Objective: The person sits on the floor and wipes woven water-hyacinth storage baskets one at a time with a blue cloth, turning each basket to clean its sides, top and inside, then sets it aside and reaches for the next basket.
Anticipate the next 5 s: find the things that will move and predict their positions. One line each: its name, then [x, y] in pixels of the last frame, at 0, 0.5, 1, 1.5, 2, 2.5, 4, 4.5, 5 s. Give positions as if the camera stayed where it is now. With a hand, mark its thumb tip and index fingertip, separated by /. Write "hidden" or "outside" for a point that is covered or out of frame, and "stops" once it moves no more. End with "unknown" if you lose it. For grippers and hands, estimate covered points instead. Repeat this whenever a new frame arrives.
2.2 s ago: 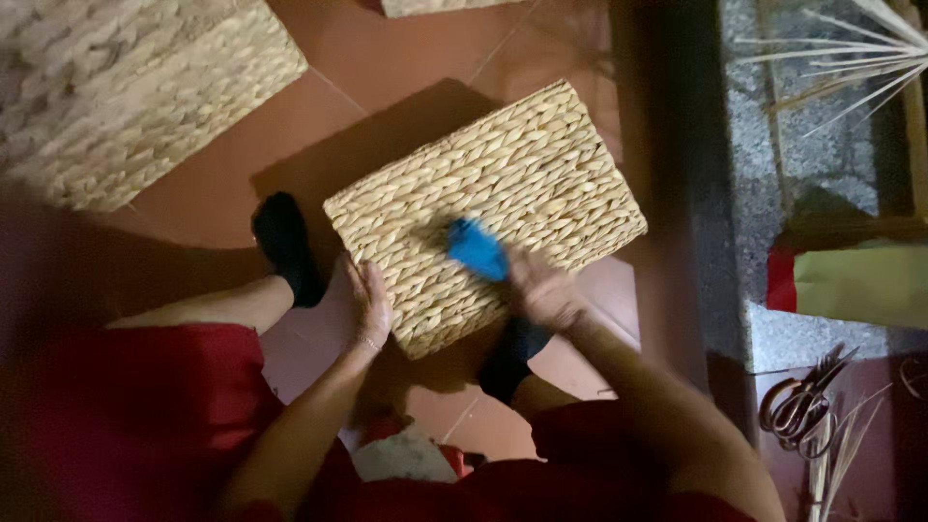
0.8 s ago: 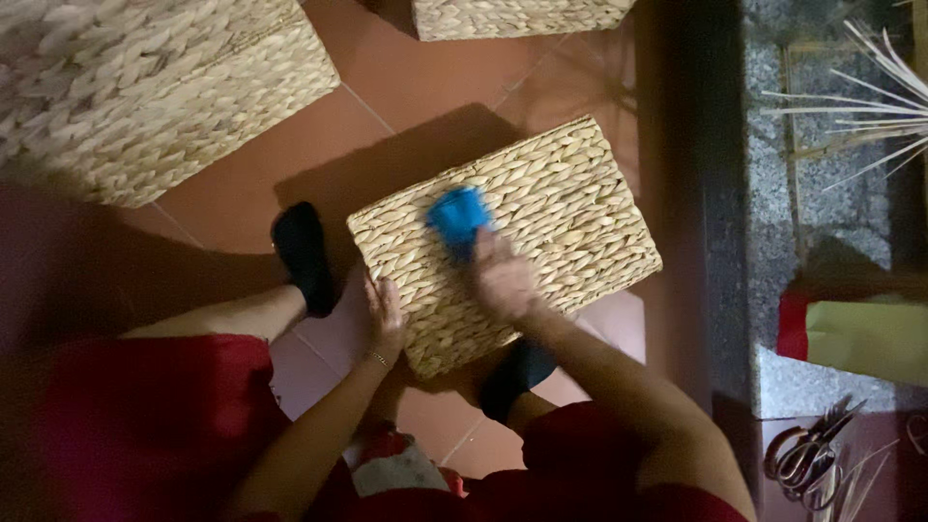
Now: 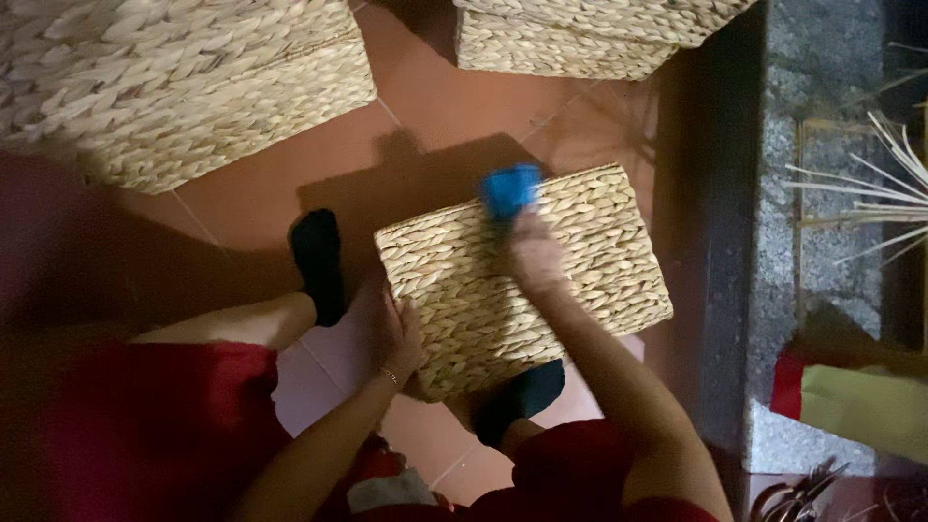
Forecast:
blue cloth: [510, 193] [538, 209] [665, 225] [664, 233] [524, 159] [417, 154] [591, 157] [598, 143] [638, 211]
woven water-hyacinth basket: [522, 280] [524, 280] [530, 277] [531, 273] [388, 214] [291, 208] [265, 202] stops
woven water-hyacinth basket: [602, 17] [602, 17] [602, 17] [602, 17] [602, 17] [602, 17] outside outside [622, 58]
left hand: [412, 300]/[391, 276] [421, 298]/[395, 272] [423, 289]/[387, 264] [425, 288]/[387, 270] [227, 219]/[235, 228] [118, 215]/[118, 230] outside [488, 118]/[497, 80] [502, 40]/outside
right hand: [514, 238]/[528, 212] [556, 251]/[568, 219] [652, 229]/[660, 243] [656, 219]/[661, 239] [518, 157]/[528, 156] [409, 146]/[410, 147] [599, 151]/[584, 158] [607, 135]/[585, 140] [653, 189]/[644, 194]

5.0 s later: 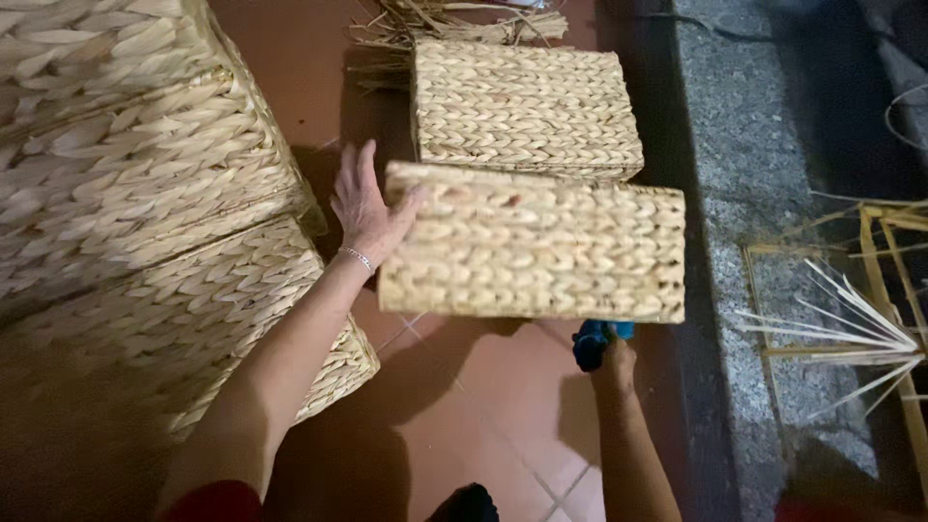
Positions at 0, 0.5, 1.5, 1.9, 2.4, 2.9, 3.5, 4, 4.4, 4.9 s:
blue cloth: [599, 341] [629, 379] outside outside outside outside [602, 469] outside [527, 521] outside
woven water-hyacinth basket: [534, 244] [564, 312] [493, 436] [503, 419] [462, 505] [462, 481] [455, 509] [463, 485] [458, 492] [458, 495]
left hand: [435, 197]/[380, 148] [472, 294]/[436, 263] outside outside outside outside outside outside outside outside
right hand: [611, 319]/[603, 321] [644, 355]/[630, 342] outside outside outside outside outside/[600, 496] outside outside outside

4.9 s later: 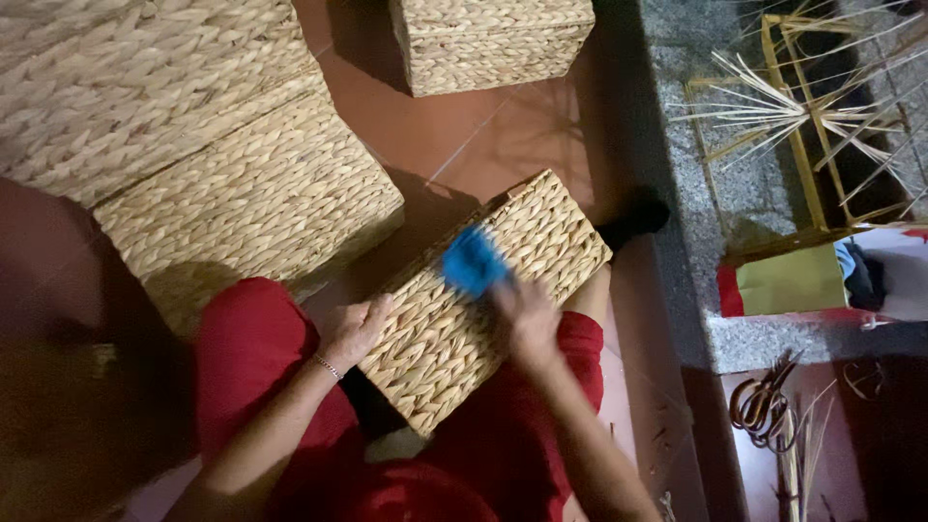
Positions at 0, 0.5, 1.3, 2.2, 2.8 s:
blue cloth: [474, 262] [465, 281] [518, 254] [459, 272] [596, 210]
left hand: [386, 300]/[384, 310] [387, 296]/[372, 309] [373, 286]/[373, 313] [366, 283]/[364, 315] [399, 310]/[395, 324]
right hand: [518, 296]/[497, 269] [490, 331]/[478, 303] [534, 302]/[528, 278] [489, 324]/[471, 288] [590, 250]/[594, 229]

